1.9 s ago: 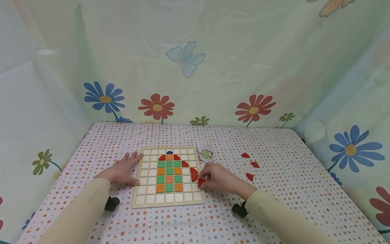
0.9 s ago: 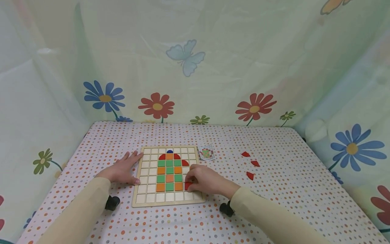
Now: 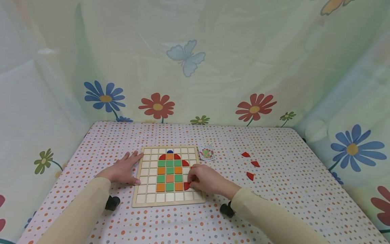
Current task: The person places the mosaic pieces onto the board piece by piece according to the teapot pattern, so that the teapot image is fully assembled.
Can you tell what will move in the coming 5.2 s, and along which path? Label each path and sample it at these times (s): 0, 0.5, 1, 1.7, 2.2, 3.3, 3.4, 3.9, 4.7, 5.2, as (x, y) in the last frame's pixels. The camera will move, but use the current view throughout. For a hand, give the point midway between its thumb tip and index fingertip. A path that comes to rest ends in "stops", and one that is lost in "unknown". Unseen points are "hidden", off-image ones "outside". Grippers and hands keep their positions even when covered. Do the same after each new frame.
red quarter-circle mosaic piece: (250, 176) (250, 176) (250, 176) (250, 176) (247, 175) (234, 169) (227, 168) (188, 167) (147, 170) (144, 170)
right hand: (198, 185) (202, 182) (229, 171) (261, 171) (255, 176) (241, 172) (235, 171) (196, 170) (156, 173) (155, 174)

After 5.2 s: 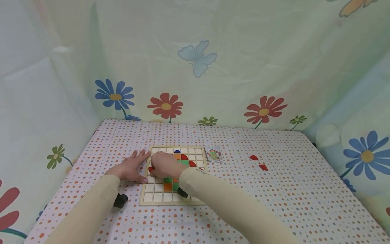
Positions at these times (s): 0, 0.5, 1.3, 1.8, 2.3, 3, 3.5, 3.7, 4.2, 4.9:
right hand: (162, 173) (160, 171) (161, 172) (160, 172) (165, 164) (234, 149) (266, 157) (271, 163) (270, 169) (268, 169)

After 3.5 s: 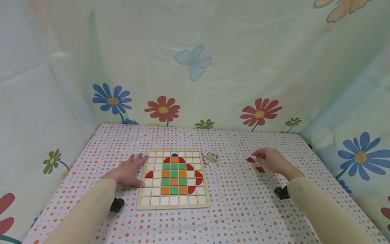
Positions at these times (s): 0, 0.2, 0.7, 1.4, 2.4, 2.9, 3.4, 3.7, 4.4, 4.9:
red quarter-circle mosaic piece: (260, 169) (260, 169) (257, 169) (255, 169) (228, 164) (203, 163) (181, 168) (171, 172) (158, 173) (157, 174)
right hand: (262, 158) (268, 165) (267, 171) (265, 170) (237, 166) (212, 164) (189, 169) (179, 173) (166, 174) (165, 175)

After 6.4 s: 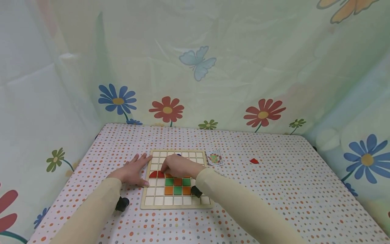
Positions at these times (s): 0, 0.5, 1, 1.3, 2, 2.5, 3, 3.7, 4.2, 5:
red quarter-circle mosaic piece: (254, 161) (254, 161) (254, 161) (254, 161) (253, 161) (254, 161) (252, 162) (231, 159) (209, 159) (169, 173)
right hand: (171, 173) (185, 163) (223, 153) (246, 152) (263, 162) (264, 163) (262, 164) (241, 160) (219, 161) (179, 174)

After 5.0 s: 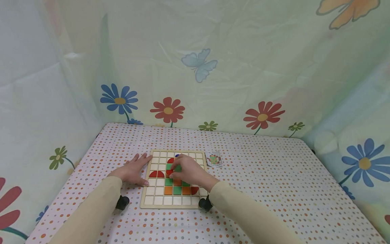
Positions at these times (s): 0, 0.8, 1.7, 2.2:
red quarter-circle mosaic piece: (169, 173) (161, 181) stops
right hand: (179, 174) (169, 185) stops

